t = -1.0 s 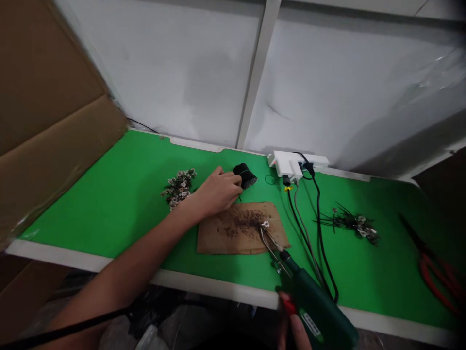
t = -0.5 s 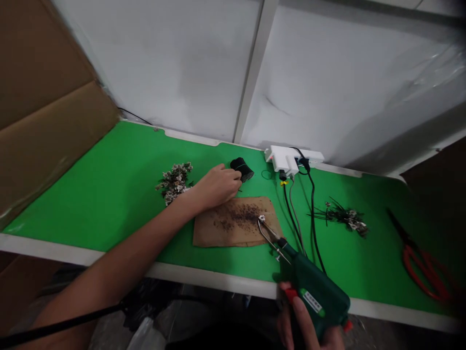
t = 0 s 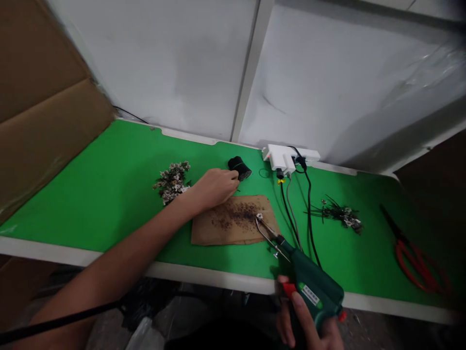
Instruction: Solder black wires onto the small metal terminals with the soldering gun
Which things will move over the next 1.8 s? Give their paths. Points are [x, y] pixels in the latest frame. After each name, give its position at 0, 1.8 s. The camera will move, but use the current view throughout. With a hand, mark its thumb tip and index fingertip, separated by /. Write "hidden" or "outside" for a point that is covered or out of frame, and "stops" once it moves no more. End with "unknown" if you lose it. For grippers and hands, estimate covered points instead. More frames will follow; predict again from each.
short black wire: [238, 189] [254, 216]
left hand: [234, 187]/[231, 190] [249, 215]/[248, 223]

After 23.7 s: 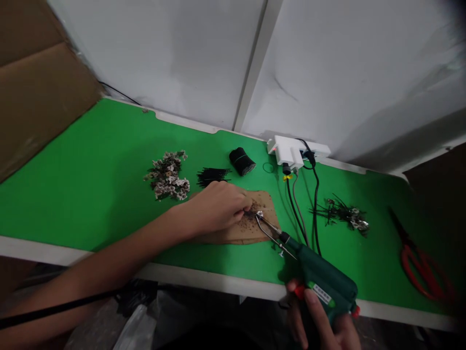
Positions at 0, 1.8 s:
right hand: [317, 296]/[296, 293] [312, 302]/[295, 283]

